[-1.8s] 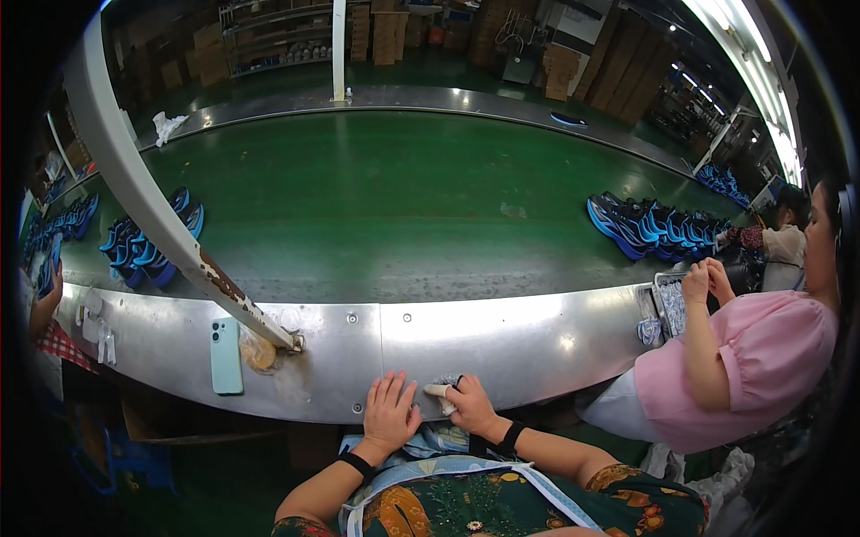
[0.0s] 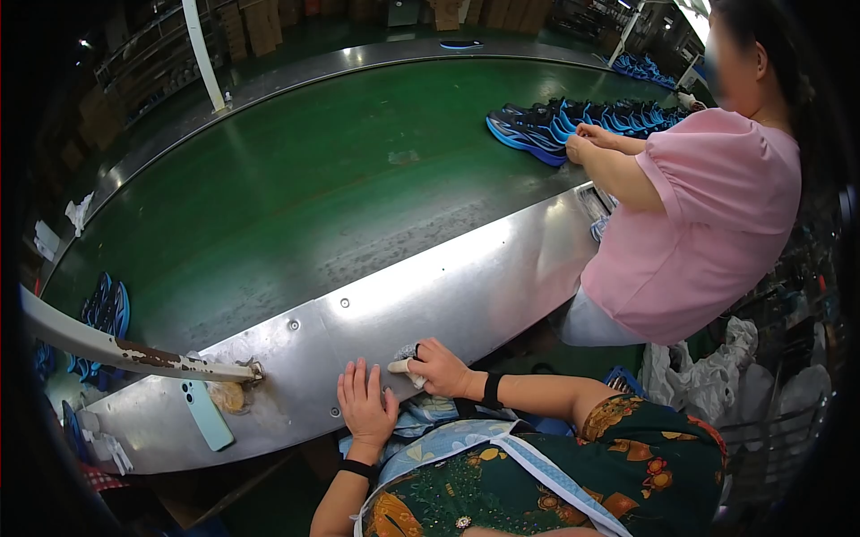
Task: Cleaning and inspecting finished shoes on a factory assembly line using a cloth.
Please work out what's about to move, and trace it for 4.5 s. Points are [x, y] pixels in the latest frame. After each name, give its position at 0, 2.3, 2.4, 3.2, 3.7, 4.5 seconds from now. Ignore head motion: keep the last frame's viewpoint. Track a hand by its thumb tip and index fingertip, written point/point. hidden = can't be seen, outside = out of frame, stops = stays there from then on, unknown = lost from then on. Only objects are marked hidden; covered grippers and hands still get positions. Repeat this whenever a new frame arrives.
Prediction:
right hand: [421, 376]/[397, 367] [420, 376]/[395, 369] [420, 376]/[395, 369] [420, 375]/[396, 368] [420, 377]/[399, 370] [415, 321]/[407, 315]

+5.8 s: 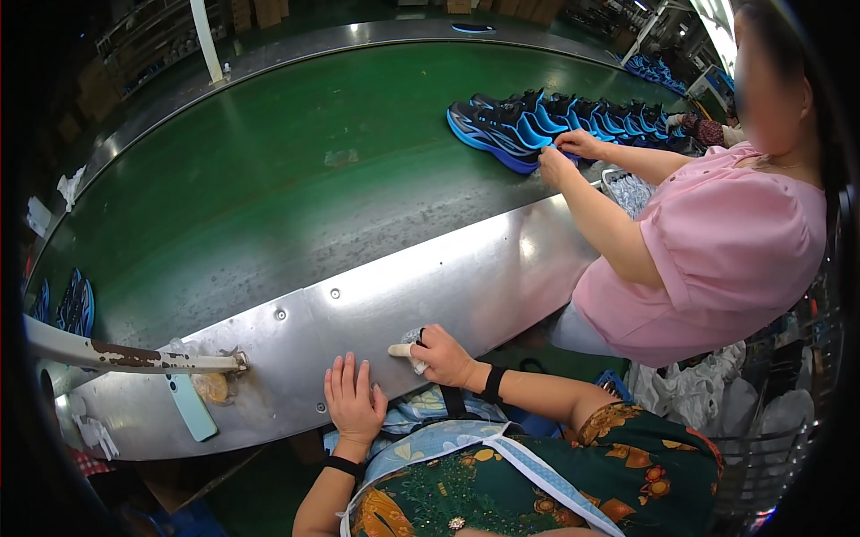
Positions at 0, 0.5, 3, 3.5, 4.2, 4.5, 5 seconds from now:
black and blue sneaker: [494, 138] [494, 138] [494, 138] [494, 138] [457, 148] [396, 221] [302, 354]
black and blue sneaker: [516, 119] [516, 119] [516, 119] [516, 119] [485, 125] [446, 217] [368, 355]
right hand: [420, 358]/[394, 352] [421, 360]/[397, 351] [422, 358]/[395, 350] [452, 114]/[450, 103] [493, 157]/[505, 145] [440, 232]/[459, 225] [421, 387]/[394, 364]

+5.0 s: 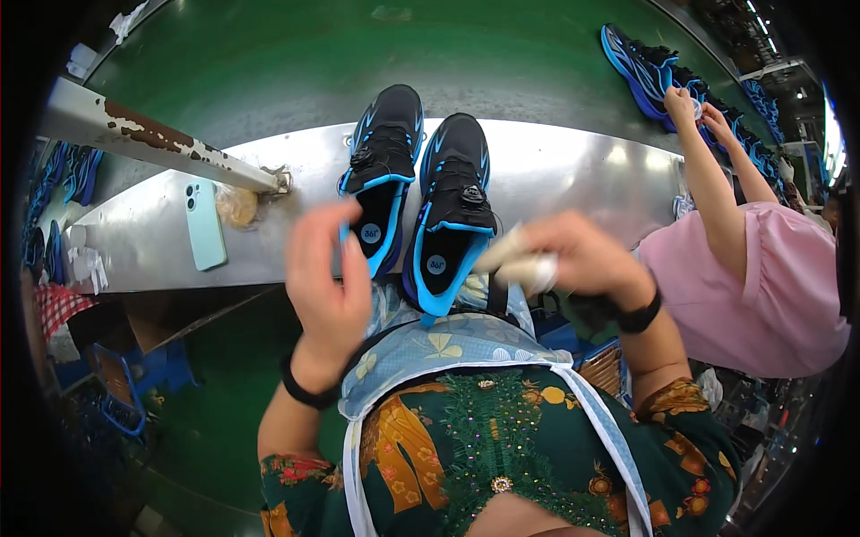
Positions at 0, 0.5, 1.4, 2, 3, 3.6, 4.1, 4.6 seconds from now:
black and blue sneaker: [383, 177] [383, 177] [383, 177] [373, 187] [387, 191] [394, 181] [394, 220] [392, 202]
black and blue sneaker: [453, 212] [455, 209] [449, 220] [475, 232] [475, 232] [475, 232] [481, 242] [471, 224]
left hand: [357, 239]/[359, 204] [430, 277]/[437, 273] [453, 270]/[462, 277] [336, 223]/[334, 197] [370, 227]/[383, 234] [411, 273]/[401, 239] [373, 211]/[380, 200] [405, 222]/[414, 205]
right hand: [500, 269]/[478, 232] [489, 226]/[446, 221] [459, 253]/[470, 226] [390, 192]/[343, 177] [399, 213]/[356, 196] [426, 218]/[409, 187] [465, 268]/[479, 243] [466, 254]/[480, 225]

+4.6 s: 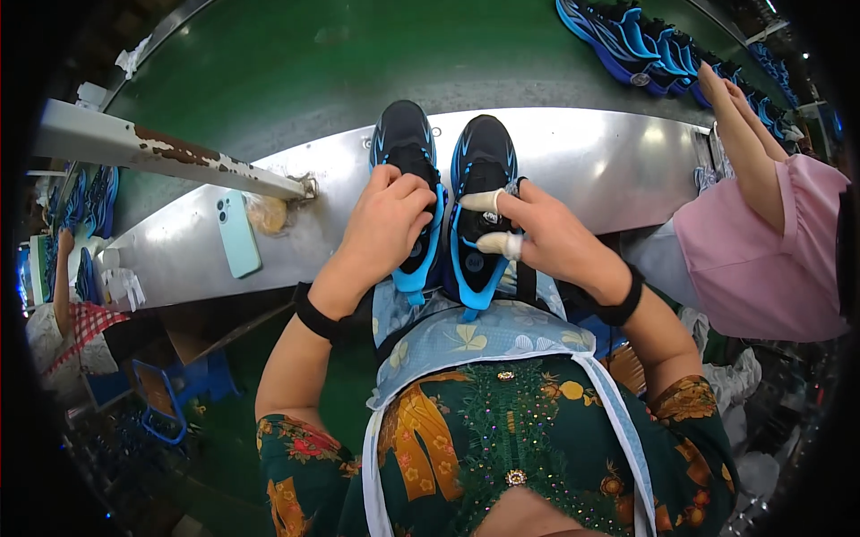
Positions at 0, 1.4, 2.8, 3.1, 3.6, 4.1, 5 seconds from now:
black and blue sneaker: [407, 195] [412, 203] [406, 199] [406, 199] [394, 201] [380, 215] [387, 204]
left hand: [425, 214]/[431, 197] [419, 215]/[419, 185] [492, 255]/[505, 260] [404, 236]/[401, 215] [412, 220]/[401, 190] [378, 256]/[383, 208] [377, 252]/[382, 223]
right hand: [484, 238]/[494, 210] [482, 248]/[491, 216] [483, 239]/[486, 211] [521, 207]/[514, 191] [410, 176]/[389, 149] [389, 194]/[368, 158] [389, 191]/[378, 163]

